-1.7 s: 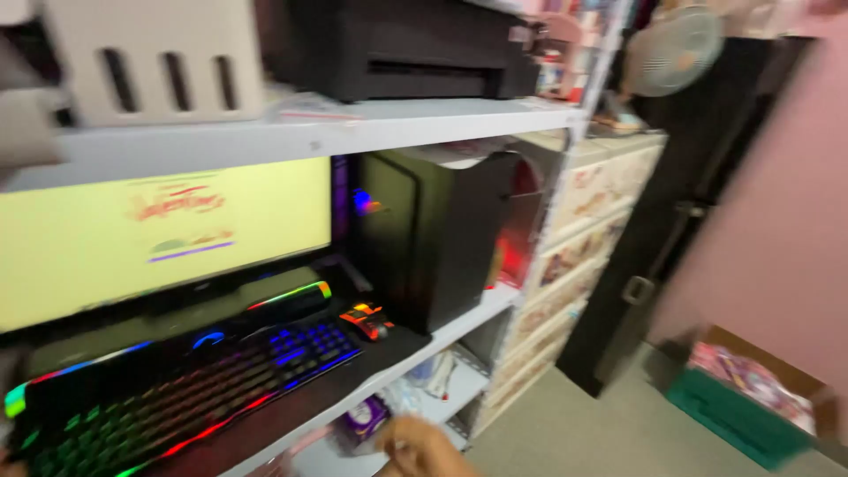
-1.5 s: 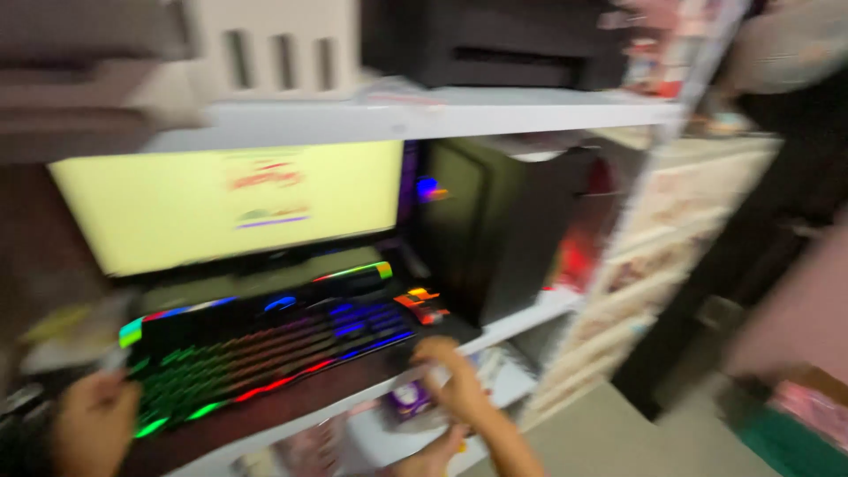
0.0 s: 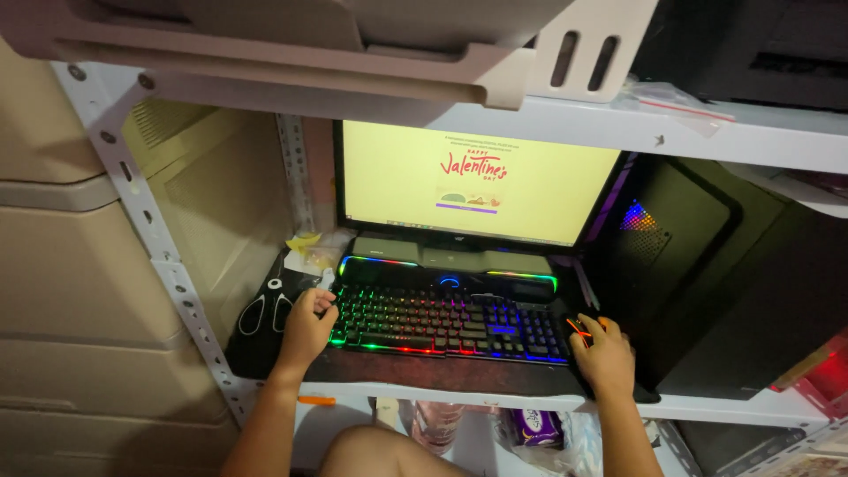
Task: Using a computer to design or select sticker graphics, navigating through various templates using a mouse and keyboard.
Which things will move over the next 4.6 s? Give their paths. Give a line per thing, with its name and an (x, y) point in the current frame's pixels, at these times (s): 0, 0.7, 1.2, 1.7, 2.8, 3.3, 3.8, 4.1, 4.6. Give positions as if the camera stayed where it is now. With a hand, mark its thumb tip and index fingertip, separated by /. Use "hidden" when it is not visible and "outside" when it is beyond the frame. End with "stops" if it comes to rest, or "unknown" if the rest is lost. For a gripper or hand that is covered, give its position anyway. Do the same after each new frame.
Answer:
left hand: (333, 311)/(332, 299) (336, 303)/(334, 294) outside/(379, 424) outside (271, 476)/(276, 437) outside/(311, 439) outside/(406, 464) outside (468, 400)/(459, 331)

